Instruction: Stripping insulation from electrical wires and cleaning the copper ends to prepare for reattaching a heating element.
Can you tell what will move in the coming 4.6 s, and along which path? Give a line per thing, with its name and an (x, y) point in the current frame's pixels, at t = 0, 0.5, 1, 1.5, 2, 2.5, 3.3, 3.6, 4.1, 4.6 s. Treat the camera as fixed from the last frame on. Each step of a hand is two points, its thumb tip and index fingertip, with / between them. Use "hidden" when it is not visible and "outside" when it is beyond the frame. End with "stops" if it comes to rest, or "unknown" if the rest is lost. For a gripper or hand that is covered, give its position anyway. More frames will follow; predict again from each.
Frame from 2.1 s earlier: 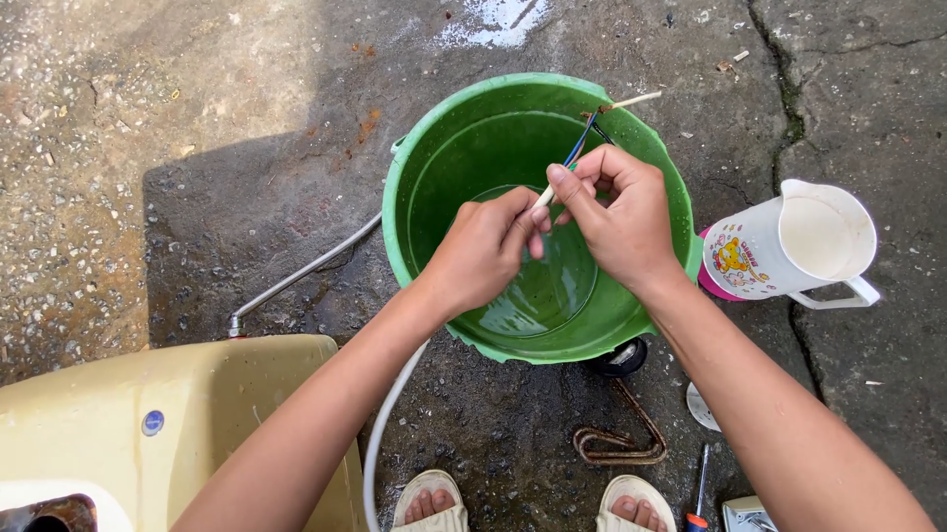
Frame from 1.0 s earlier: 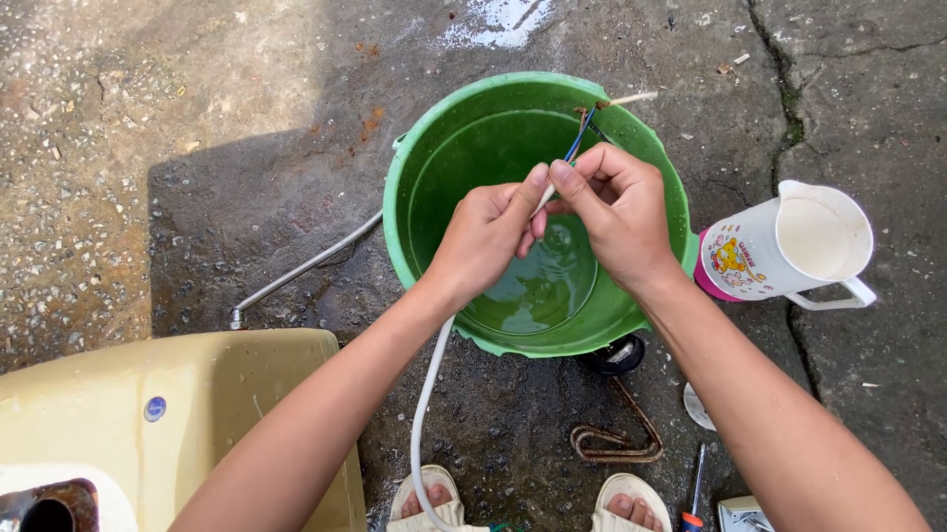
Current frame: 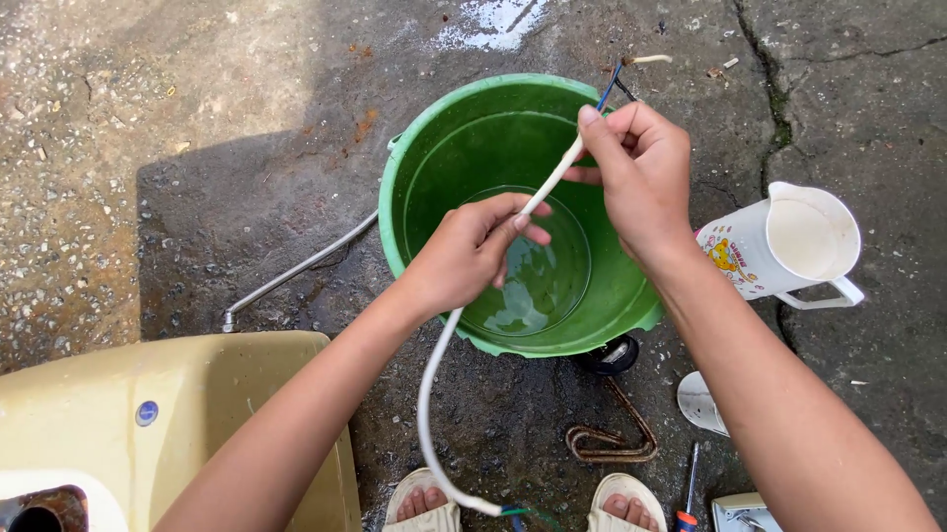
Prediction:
white electrical cable with exposed wires: (454, 316) (409, 268) (432, 297) (523, 209) (541, 242) (529, 245) (531, 248) (527, 245) (528, 223) (503, 223)
left hand: (524, 222)/(547, 214) (496, 231)/(495, 240) (493, 246)/(495, 260) (490, 204)/(477, 218) (521, 240)/(522, 270) (515, 243)/(513, 275) (520, 240)/(519, 274) (517, 238)/(519, 273) (495, 226)/(488, 251) (493, 239)/(509, 242)
right hand: (589, 118)/(594, 147) (543, 240)/(549, 241) (533, 278)/(544, 284) (568, 218)/(557, 199) (545, 244)/(566, 241) (553, 245)/(549, 264) (570, 250)/(548, 262) (559, 252)/(546, 258) (592, 232)/(578, 232) (546, 223)/(525, 223)

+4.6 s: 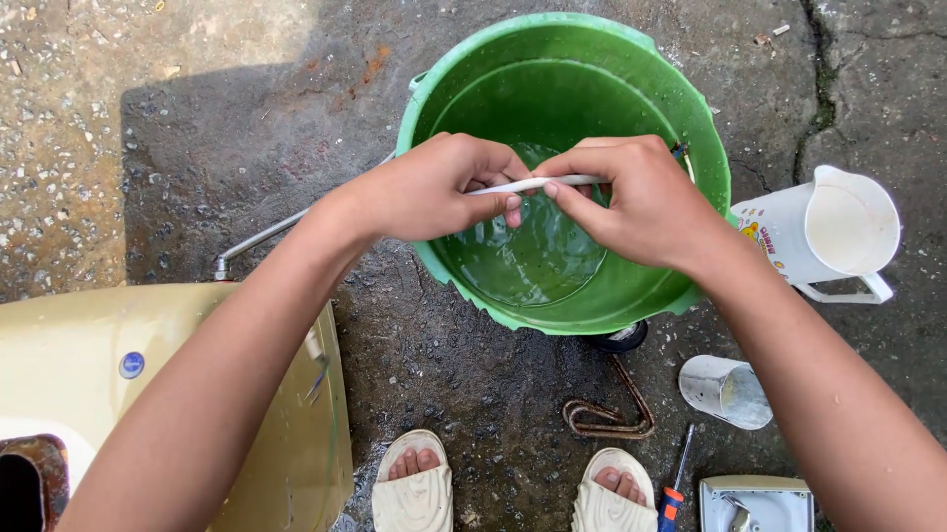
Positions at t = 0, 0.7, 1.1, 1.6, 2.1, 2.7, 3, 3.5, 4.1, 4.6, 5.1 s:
white electrical cable with exposed wires: (518, 186) (527, 190) (527, 196) (509, 201) (508, 204) (509, 195) (522, 202) (491, 141) (448, 227) (461, 103) (558, 180)
left hand: (507, 202)/(523, 206) (520, 210)/(537, 209) (520, 217)/(537, 215) (518, 227)/(540, 211) (514, 234)/(537, 215) (511, 217)/(531, 201) (526, 228)/(534, 214) (434, 159)/(453, 140) (479, 173)/(489, 177) (378, 102)/(366, 104) (530, 188)/(550, 188)
right hand: (563, 189)/(540, 188) (572, 203)/(554, 191) (567, 202)/(555, 193) (548, 206)/(558, 200) (543, 212)/(554, 206) (550, 199)/(558, 197) (553, 204)/(564, 199) (563, 156)/(554, 166) (522, 176)/(527, 181) (580, 151)/(546, 114) (582, 212)/(567, 178)

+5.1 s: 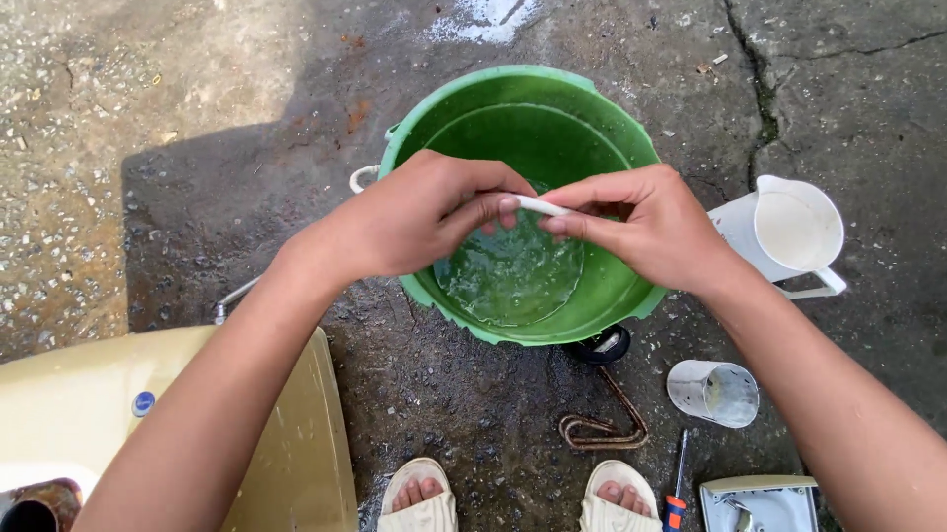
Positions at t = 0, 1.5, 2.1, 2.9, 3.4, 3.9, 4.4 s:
white electrical cable with exposed wires: (533, 204) (511, 215) (513, 212) (323, 211) (511, 212) (502, 210) (479, 213)
left hand: (506, 214)/(525, 212) (486, 220)/(492, 231) (491, 215)/(497, 226) (492, 267)/(485, 243) (490, 226)/(514, 216) (537, 220)/(543, 211) (517, 220)/(516, 223)
right hand: (558, 231)/(542, 201) (544, 229)/(526, 220) (548, 224)/(532, 217) (561, 231)/(548, 221) (593, 217)/(572, 192) (604, 199)/(586, 177) (614, 210)/(594, 199)

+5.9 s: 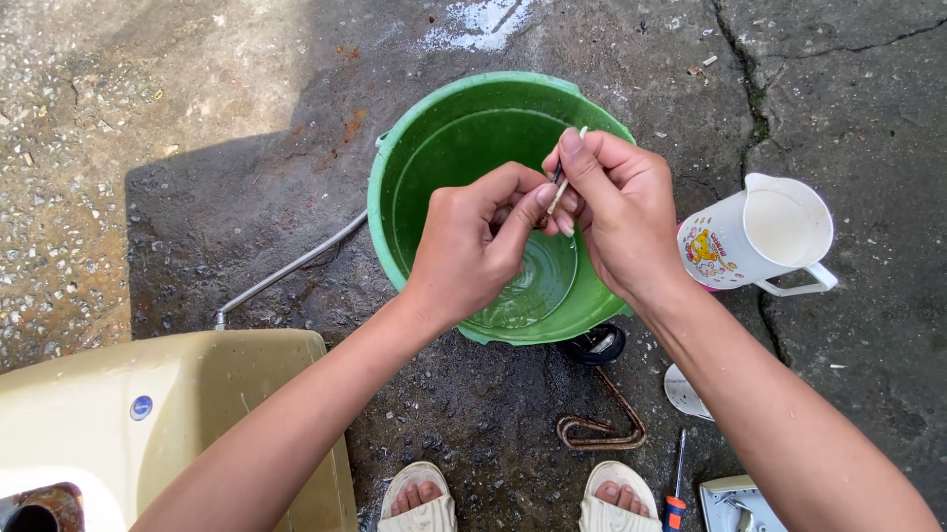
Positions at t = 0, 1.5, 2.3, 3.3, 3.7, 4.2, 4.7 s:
white electrical cable with exposed wires: (533, 207) (484, 218) (481, 215) (483, 229) (466, 236) (458, 303) (456, 296)
left hand: (549, 186)/(561, 204) (543, 213)/(529, 198) (519, 191)/(533, 197) (544, 214)/(539, 208) (522, 200)/(528, 197) (510, 190)/(529, 208) (489, 171)/(524, 193)
right hand: (569, 140)/(547, 169) (600, 158)/(589, 169) (591, 168)/(586, 166) (608, 161)/(602, 168) (592, 180)/(588, 177) (591, 196)/(590, 184) (592, 194)/(594, 177)

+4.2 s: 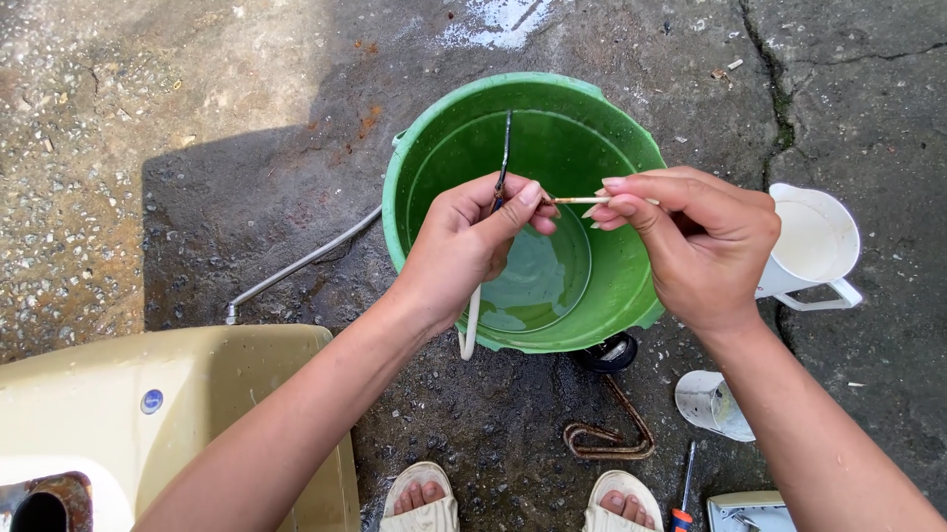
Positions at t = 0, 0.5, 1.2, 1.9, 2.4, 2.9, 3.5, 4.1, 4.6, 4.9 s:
white electrical cable with exposed wires: (473, 303) (472, 296) (469, 303) (467, 323) (479, 325) (472, 340) (461, 337) (477, 334) stops
left hand: (531, 190)/(550, 208) (511, 170)/(545, 193) (543, 204)/(536, 169) (561, 210)/(569, 198) (561, 215)/(582, 232) (588, 243)/(565, 211) (556, 224)/(557, 240) (563, 224)/(563, 245) (564, 225)/(564, 244) (575, 200)/(571, 218)
right hand: (614, 198)/(614, 186) (614, 196)/(618, 179) (562, 232)/(565, 217) (586, 194)/(582, 180) (600, 206)/(591, 200) (612, 187)/(613, 192) (602, 203)/(586, 206) (577, 224)/(577, 213) (596, 202)/(584, 203) (610, 163)/(592, 165)

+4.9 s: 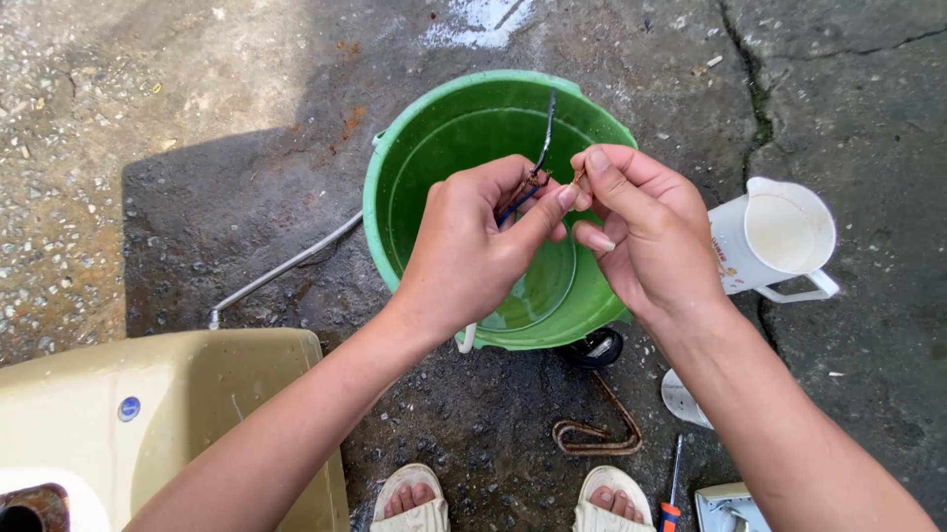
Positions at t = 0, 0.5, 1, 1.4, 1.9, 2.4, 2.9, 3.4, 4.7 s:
white electrical cable with exposed wires: (469, 335) (520, 262) (385, 316) (367, 351) (365, 303) (533, 385) outside outside hidden
left hand: (565, 198)/(562, 216) (571, 244)/(576, 259) (434, 190)/(437, 204) (427, 230)/(425, 237) (427, 225)/(437, 242) (574, 388)/(583, 390) outside unknown
right hand: (600, 162)/(582, 164) (767, 46)/(773, 40) (587, 251)/(571, 234) (603, 266)/(594, 254) (628, 205)/(617, 206) (692, 405)/(676, 379) outside/(779, 503) outside unknown

